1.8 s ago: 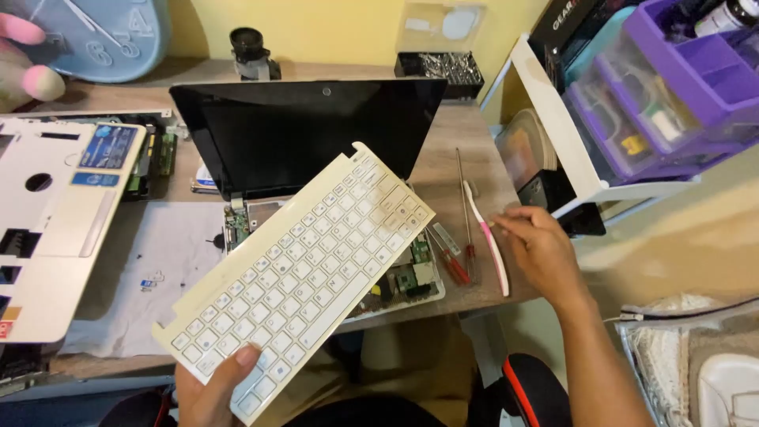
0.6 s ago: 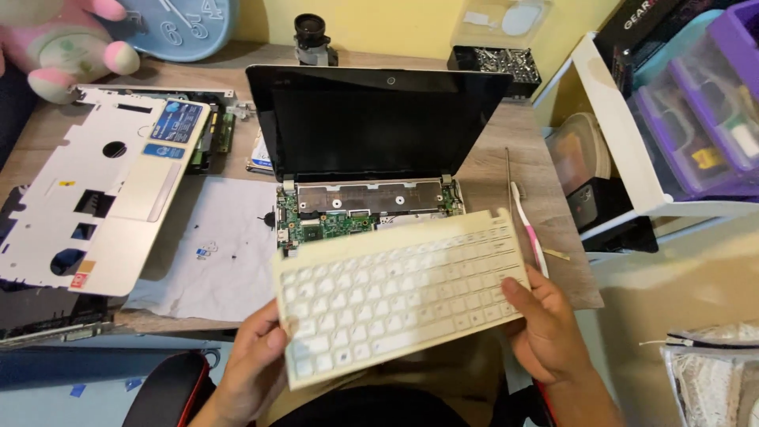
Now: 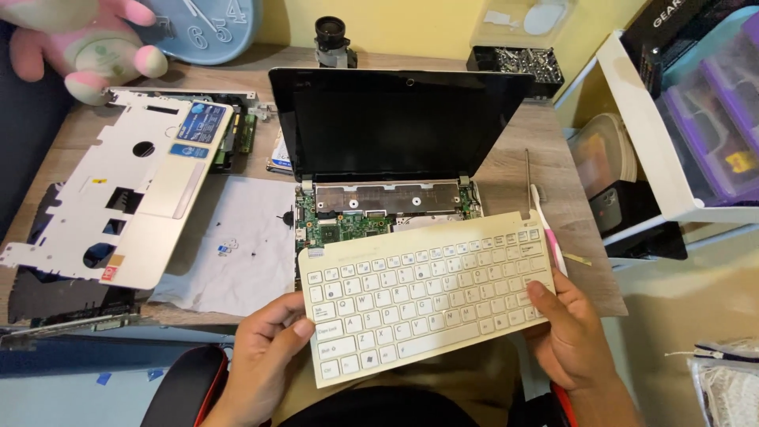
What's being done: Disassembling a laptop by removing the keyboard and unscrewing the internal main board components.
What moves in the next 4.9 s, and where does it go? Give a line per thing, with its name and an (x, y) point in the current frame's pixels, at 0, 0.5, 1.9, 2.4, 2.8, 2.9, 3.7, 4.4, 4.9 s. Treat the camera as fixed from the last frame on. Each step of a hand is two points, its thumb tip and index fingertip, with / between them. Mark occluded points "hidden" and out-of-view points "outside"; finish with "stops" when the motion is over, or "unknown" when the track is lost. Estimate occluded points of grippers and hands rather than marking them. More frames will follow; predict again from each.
white laptop keyboard: (425, 297) (421, 299) (408, 342) (461, 309) (429, 315) (409, 301) stops
left hand: (310, 321)/(330, 300) (290, 312)/(309, 290) (369, 362)/(392, 337) (386, 385)/(398, 375) (335, 349)/(349, 325) (312, 332)/(322, 315) (310, 310)/(323, 265) (323, 322)/(329, 271) (324, 324)/(332, 282)
right hand: (530, 285)/(519, 253) (514, 380)/(548, 295) (441, 381)/(434, 353) (467, 355)/(460, 339) (537, 390)/(506, 347) (589, 386)/(533, 283) (487, 323)/(490, 287) stops

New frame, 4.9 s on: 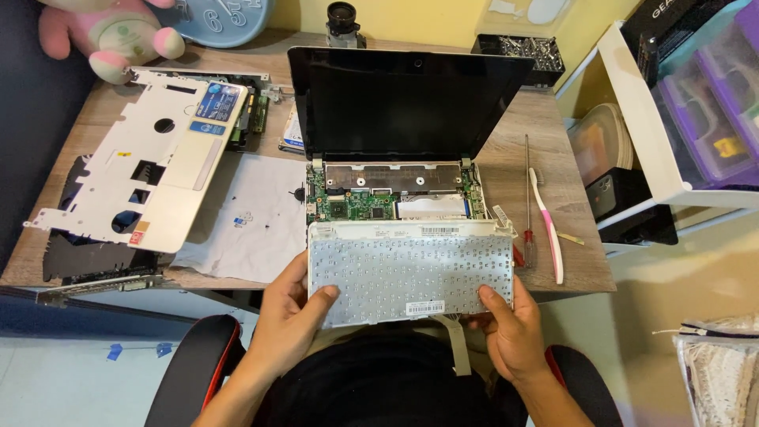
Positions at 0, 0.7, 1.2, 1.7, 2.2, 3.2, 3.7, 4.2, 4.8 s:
white laptop keyboard: (410, 273) (404, 288) (401, 287) (399, 289) (395, 288) (414, 289) (416, 293) (619, 261) (423, 270)
left hand: (334, 286)/(341, 250) (327, 275)/(336, 262) (327, 278)/(326, 280) (326, 274)/(334, 250) (317, 276)/(323, 243) (337, 286)/(338, 254) (342, 289)/(345, 257) (381, 352)/(399, 264) (344, 280)/(360, 257)
right hand: (484, 290)/(487, 261) (480, 295)/(482, 266) (477, 295)/(479, 264) (475, 294)/(474, 270) (485, 300)/(480, 264) (469, 304)/(447, 325) (467, 306)/(451, 323) (593, 310)/(594, 304) (495, 289)/(519, 225)

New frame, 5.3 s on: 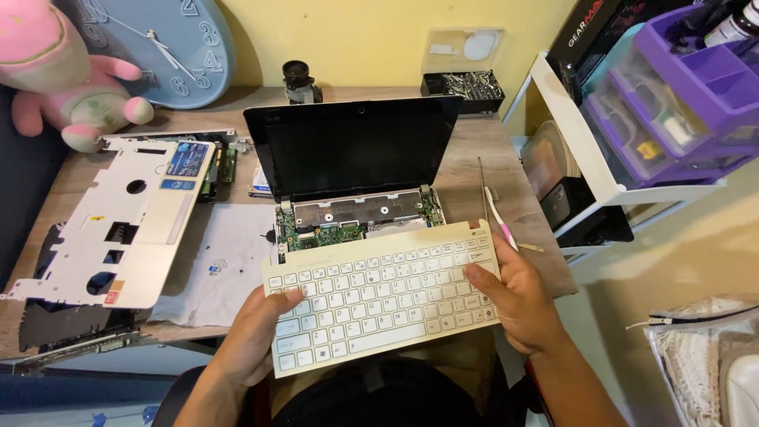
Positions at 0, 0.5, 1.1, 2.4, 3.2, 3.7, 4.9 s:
white laptop keyboard: (383, 297) (370, 289) (366, 281) (368, 242) (365, 233) stops
left hand: (299, 295)/(320, 280) (276, 265)/(315, 270) (272, 256)/(305, 269) (276, 259)/(276, 239) (279, 250)/(273, 237) (278, 248)/(272, 236) (290, 259)/(270, 235)
right hand: (468, 272)/(471, 227) (467, 269)/(454, 239) (457, 273)/(450, 245) (465, 255)/(462, 233) (461, 243)/(458, 222) (450, 251)/(456, 222) (444, 269)/(454, 237)

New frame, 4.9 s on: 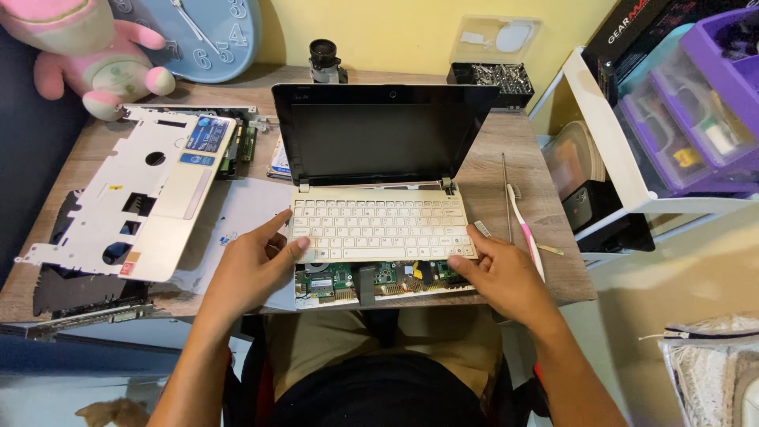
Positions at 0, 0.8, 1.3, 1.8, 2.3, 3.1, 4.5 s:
white laptop keyboard: (379, 223) (292, 234) (285, 236) (281, 236) (278, 236) (279, 238) (269, 238)
left hand: (306, 242)/(286, 217) (192, 225)/(209, 221) (180, 228)/(202, 231) (174, 227)/(198, 231) (168, 228)/(196, 219) (172, 228)/(193, 240) (161, 230)/(180, 237)
right hand: (460, 265)/(471, 234) (477, 202)/(476, 183) (455, 189)/(454, 179) (459, 191)/(455, 180) (458, 190)/(452, 188) (451, 188)/(453, 188) (448, 199)/(456, 214)

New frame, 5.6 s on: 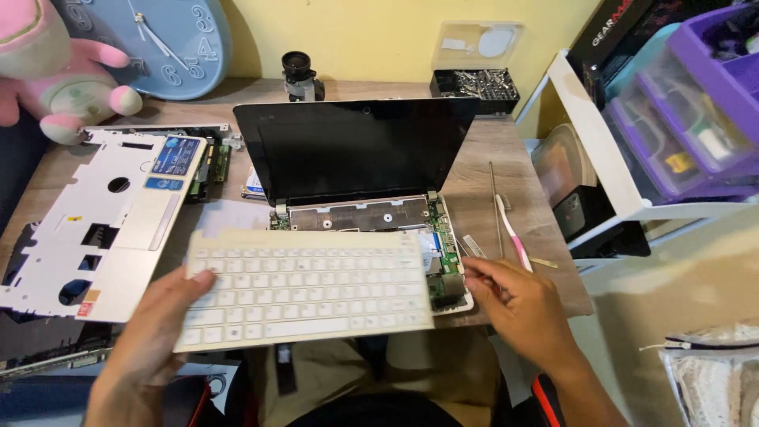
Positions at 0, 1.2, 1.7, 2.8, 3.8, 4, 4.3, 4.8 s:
white laptop keyboard: (306, 288) (338, 260) (364, 251) (613, 141) (518, 193) (514, 197) stops
left hand: (211, 279)/(235, 273) (246, 266)/(258, 240) (273, 253)/(269, 227) (227, 257)/(233, 228) (195, 254)/(199, 238) (191, 254)/(194, 237) stops
right hand: (470, 285)/(464, 259) (460, 252)/(451, 230) (459, 256)/(460, 234) (693, 232)/(692, 194) (570, 230)/(561, 225) (562, 237)/(555, 233) (574, 239)/(571, 244) (528, 281)/(534, 280)

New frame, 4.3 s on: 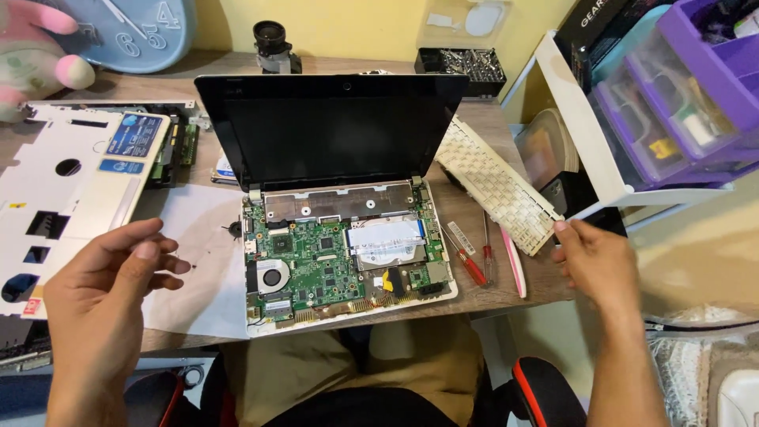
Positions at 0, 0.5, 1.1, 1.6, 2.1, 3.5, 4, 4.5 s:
pink and white toothbrush: (511, 248) (511, 248) (508, 243) (491, 239) stops
long red-handled screwdriver: (486, 234) (486, 234) (486, 234) (486, 234) (464, 244) (458, 256) (422, 256) (425, 257)
left hand: (151, 243)/(157, 226) (148, 246)/(155, 227) (151, 247)/(155, 229) (154, 246)/(161, 229) (320, 272)/(325, 246) (390, 256)/(388, 214) (319, 281)/(318, 243) (319, 285)/(316, 250)
right hand: (557, 224)/(554, 229) (511, 267)/(517, 266) (522, 254)/(522, 255) (491, 268)/(492, 253) (469, 265)/(468, 245) (455, 267)/(454, 251) (430, 266)/(424, 253) (427, 268)/(425, 254)

